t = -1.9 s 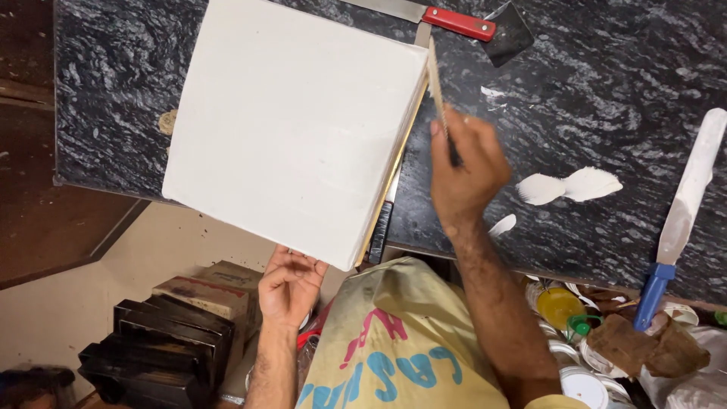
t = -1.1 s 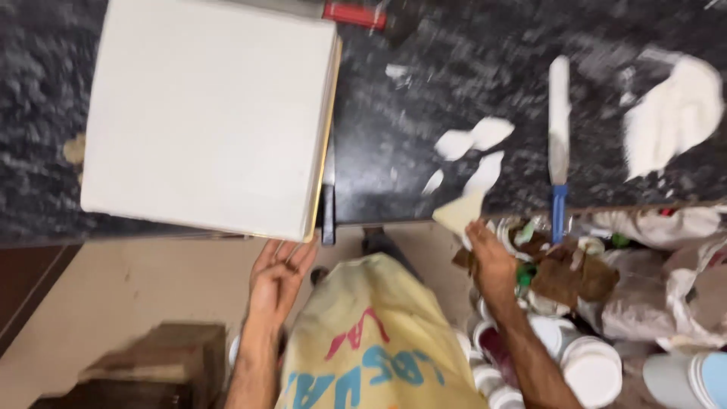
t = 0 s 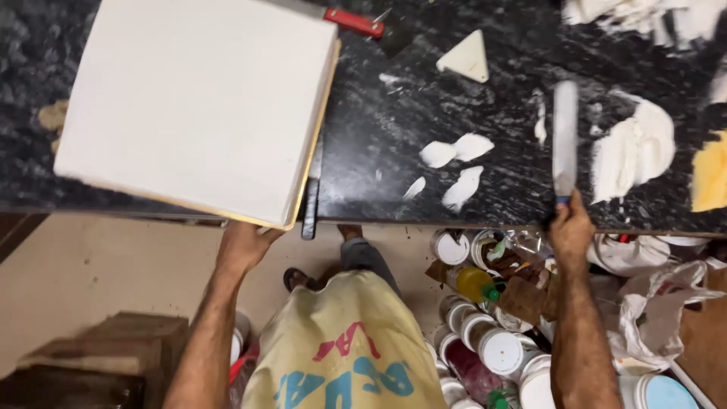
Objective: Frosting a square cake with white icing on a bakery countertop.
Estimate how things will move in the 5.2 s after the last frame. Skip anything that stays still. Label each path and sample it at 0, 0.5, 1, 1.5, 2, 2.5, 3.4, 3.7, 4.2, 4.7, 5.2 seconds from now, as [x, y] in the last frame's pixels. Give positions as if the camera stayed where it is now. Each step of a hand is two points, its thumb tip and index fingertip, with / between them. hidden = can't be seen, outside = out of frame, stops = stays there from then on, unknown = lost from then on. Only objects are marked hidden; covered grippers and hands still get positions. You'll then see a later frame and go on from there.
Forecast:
square white frosted cake on gold board: [199, 106] [211, 98] [224, 102] [222, 108] [227, 114] [256, 125] [251, 119] [239, 111] [246, 115] [231, 144] [260, 132]
blue-handled icing spatula: [565, 165] [382, 225] [519, 186] [381, 164] [500, 190] [491, 199] stops
left hand: [281, 225]/[264, 203] [300, 233]/[278, 198] [293, 219]/[275, 203] [287, 220]/[274, 204] [290, 219]/[279, 206] [240, 240]/[227, 207] [203, 242]/[164, 181] [227, 246]/[176, 189] [138, 227]/[171, 189] [116, 231]/[156, 193] [144, 223]/[185, 186]
right hand: [563, 203]/[573, 189] [414, 266]/[414, 248] [503, 243]/[517, 213] [416, 210]/[415, 188] [493, 233]/[501, 216] [400, 101]/[386, 97] [351, 160]/[348, 175] [323, 247]/[319, 254] [404, 230]/[414, 207] [369, 117]/[354, 112] [383, 93]/[375, 109]

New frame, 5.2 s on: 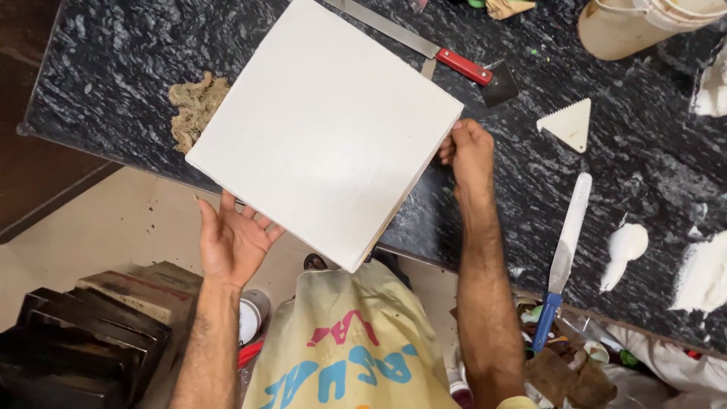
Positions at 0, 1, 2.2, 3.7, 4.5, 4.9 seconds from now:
square white frosted cake on gold board: [325, 131] [291, 123] [295, 117] [288, 124] [297, 120] [300, 112]
left hand: [198, 199]/[242, 168] [210, 214]/[241, 174] [197, 224]/[252, 195] [172, 241]/[228, 196] [137, 199]/[197, 163] [145, 198]/[205, 162]
right hand: [458, 121]/[446, 135] [463, 248]/[465, 241] [461, 278]/[484, 232] [465, 249]/[464, 225] [440, 88]/[425, 97] [417, 127]/[410, 138]

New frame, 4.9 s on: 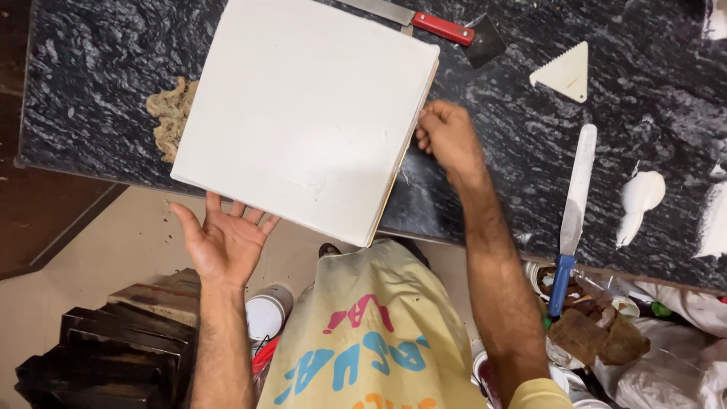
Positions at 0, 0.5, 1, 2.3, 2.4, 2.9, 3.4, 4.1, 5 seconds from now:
square white frosted cake on gold board: [306, 111] [310, 111] [297, 108] [310, 112] [313, 109] [329, 108] [318, 103] [289, 108] [304, 95]
black rectangular scraper: [485, 42] [485, 42] [485, 42] [485, 42] [485, 42] [485, 42] [485, 42] [485, 42] [465, 129]
left hand: [169, 207]/[221, 171] [178, 208]/[228, 168] [185, 205]/[227, 171] [254, 215]/[227, 168] [256, 212]/[228, 162] [273, 215]/[240, 159] [266, 219]/[234, 164] [280, 234]/[236, 181] [205, 182]/[191, 173]
right hand: [422, 113]/[417, 125] [381, 231]/[377, 239] [467, 227]/[461, 207] [447, 95]/[433, 103] [450, 89]/[439, 101] [429, 140]/[423, 151] [367, 254]/[361, 255] [435, 212]/[435, 196] [475, 141]/[479, 127]

